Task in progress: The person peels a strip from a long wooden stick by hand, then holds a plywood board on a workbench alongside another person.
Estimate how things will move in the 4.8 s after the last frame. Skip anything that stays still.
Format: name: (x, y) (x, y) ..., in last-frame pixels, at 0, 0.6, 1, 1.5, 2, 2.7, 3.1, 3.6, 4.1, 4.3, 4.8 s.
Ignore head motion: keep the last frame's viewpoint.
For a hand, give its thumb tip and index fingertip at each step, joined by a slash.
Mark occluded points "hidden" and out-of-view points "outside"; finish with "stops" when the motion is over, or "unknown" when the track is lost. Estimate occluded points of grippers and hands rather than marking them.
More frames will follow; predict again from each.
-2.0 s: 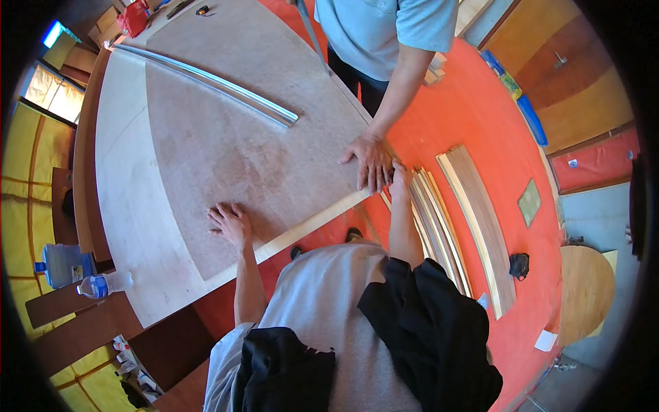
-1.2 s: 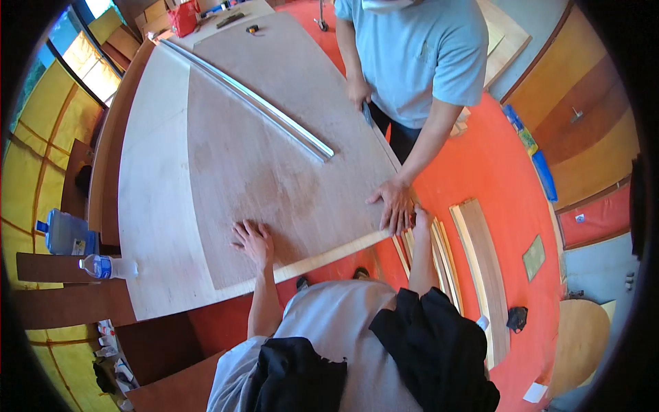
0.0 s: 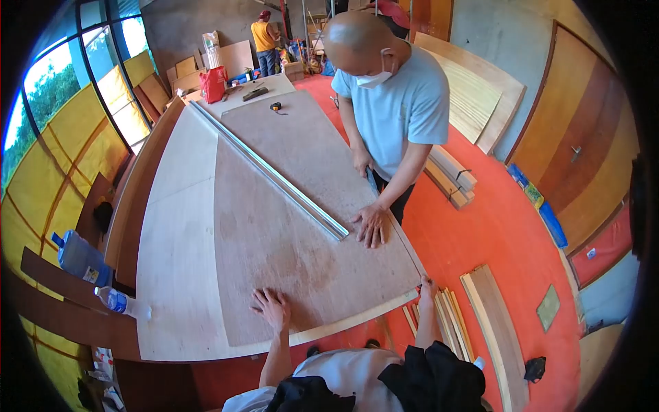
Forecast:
long thin plywood strip: (399, 233) (404, 238) (408, 242) (406, 242) (406, 241) (410, 244) (406, 236) (401, 232) (404, 235) (404, 233) (401, 230)
right hand: (423, 274)/(422, 278) (422, 275)/(421, 279) (424, 275)/(423, 280) (423, 275)/(422, 278) (423, 275)/(422, 279) (422, 274)/(422, 277) (415, 270)/(419, 274) (414, 267)/(412, 266) (417, 266)/(419, 268) (414, 265)/(420, 268) (412, 261)/(418, 267)

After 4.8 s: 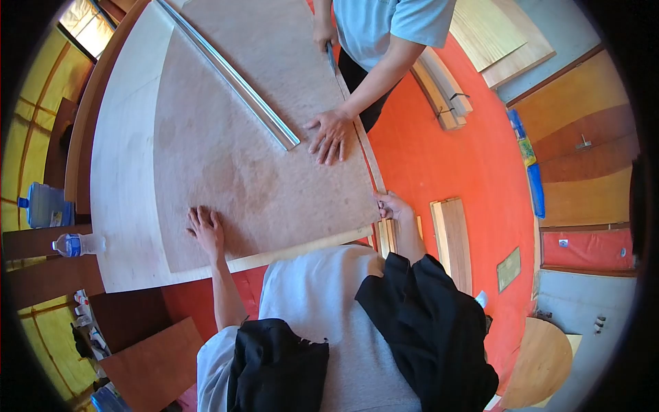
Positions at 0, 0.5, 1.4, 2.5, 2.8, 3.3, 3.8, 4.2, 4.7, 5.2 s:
long thin plywood strip: (368, 150) (367, 149) (366, 145) (365, 143) (368, 144) (368, 132) stops
right hand: (373, 192)/(380, 201) (373, 192)/(382, 203) (373, 192)/(382, 204) (377, 193)/(380, 202) (382, 187)/(381, 195) (390, 182)/(382, 187) (405, 182)/(389, 183) (407, 178)/(388, 178) (401, 176)/(389, 181) (398, 173)/(381, 178)

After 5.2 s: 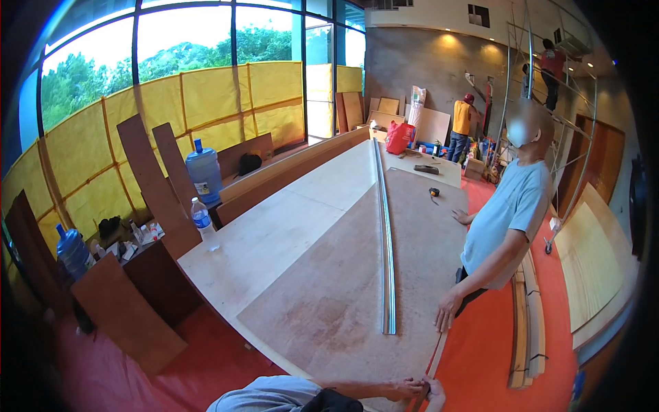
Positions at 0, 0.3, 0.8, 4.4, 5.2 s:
right hand: (439, 383)/(426, 382) (434, 374)/(426, 379) (425, 367)/(425, 377) stops

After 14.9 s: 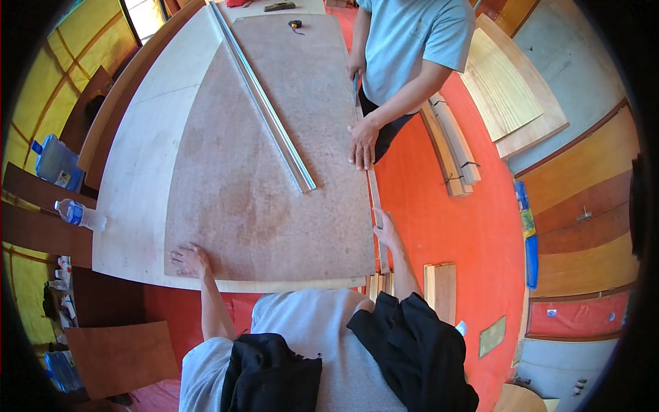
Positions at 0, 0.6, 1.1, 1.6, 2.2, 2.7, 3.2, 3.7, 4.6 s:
long thin plywood strip: (374, 188) (374, 187) (374, 186) (373, 186) (374, 189) (374, 189) (376, 193) (375, 183) (370, 162)
right hand: (375, 227)/(375, 208) (377, 225)/(375, 215) (377, 226)/(377, 224) (375, 225)/(374, 224) (376, 227)/(373, 223) (377, 225)/(374, 224) (374, 225)/(375, 225) (363, 216)/(370, 224) (365, 220)/(377, 217)

